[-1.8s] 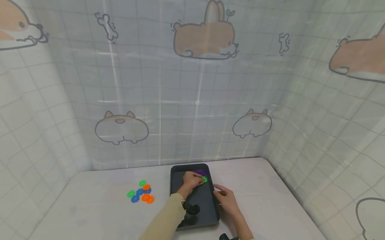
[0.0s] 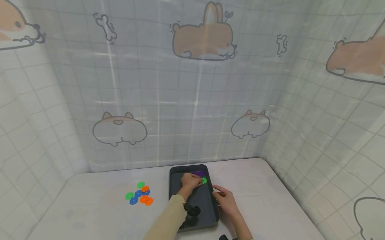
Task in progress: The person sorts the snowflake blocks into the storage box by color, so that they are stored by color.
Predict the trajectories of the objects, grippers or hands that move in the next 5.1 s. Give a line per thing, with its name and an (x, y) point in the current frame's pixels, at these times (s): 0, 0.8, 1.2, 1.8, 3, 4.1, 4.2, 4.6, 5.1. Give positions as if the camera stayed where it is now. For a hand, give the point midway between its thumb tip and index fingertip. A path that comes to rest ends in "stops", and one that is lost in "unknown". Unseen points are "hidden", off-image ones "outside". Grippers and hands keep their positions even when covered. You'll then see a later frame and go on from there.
left hand: (197, 182) (196, 174) (177, 174) (139, 186) (116, 199) (121, 200) (121, 201) (119, 202) (116, 199)

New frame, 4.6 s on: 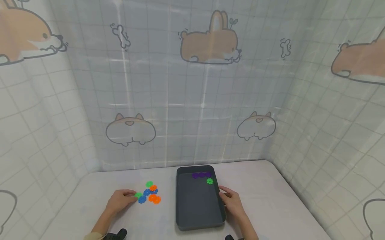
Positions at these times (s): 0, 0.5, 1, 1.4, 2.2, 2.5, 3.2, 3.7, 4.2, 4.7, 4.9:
green snowflake block: (138, 195) (137, 194) (153, 182) (171, 176) (197, 171) (201, 172) (202, 178) stops
left hand: (129, 199) (126, 195) (144, 182) (163, 176) (189, 171) (194, 172) (195, 177) (196, 179) stops

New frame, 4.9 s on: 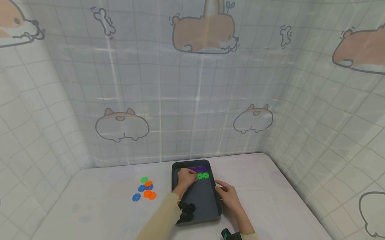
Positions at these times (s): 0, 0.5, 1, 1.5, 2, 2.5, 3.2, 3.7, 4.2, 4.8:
green snowflake block: (144, 180) (144, 180) (144, 180) (144, 180) (144, 180) (144, 180) (144, 180) (143, 180) (145, 178) (163, 176)
left hand: (191, 177) (194, 177) (193, 177) (190, 172) (165, 165) (140, 178) (133, 185) (135, 184) (136, 179) (156, 176)

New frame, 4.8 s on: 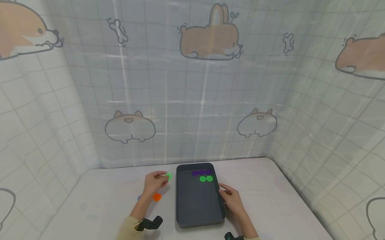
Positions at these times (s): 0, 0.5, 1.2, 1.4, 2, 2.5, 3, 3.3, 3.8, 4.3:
green snowflake block: (168, 177) (185, 172) (199, 170) (198, 172) (196, 176) stops
left hand: (161, 176) (179, 172) (193, 169) (192, 171) (190, 175) (189, 177) stops

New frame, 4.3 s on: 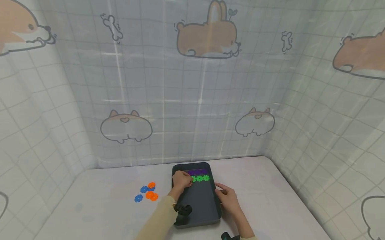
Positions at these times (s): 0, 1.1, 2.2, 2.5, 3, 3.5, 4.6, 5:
blue snowflake block: (138, 198) (138, 198) (138, 198) (138, 198) (138, 198) (138, 198) (150, 196) (166, 190)
left hand: (186, 179) (185, 181) (166, 173) (154, 180) (136, 193) (134, 201) (142, 197) (159, 191)

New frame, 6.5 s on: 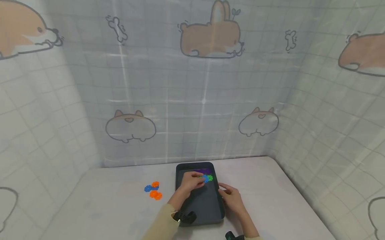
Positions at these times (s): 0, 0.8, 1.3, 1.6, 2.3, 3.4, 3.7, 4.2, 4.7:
blue snowflake block: (205, 179) (206, 183) (209, 184) stops
left hand: (199, 179) (200, 183) (202, 183) (204, 185) (205, 185) (205, 185) (206, 185) (205, 184) (193, 168)

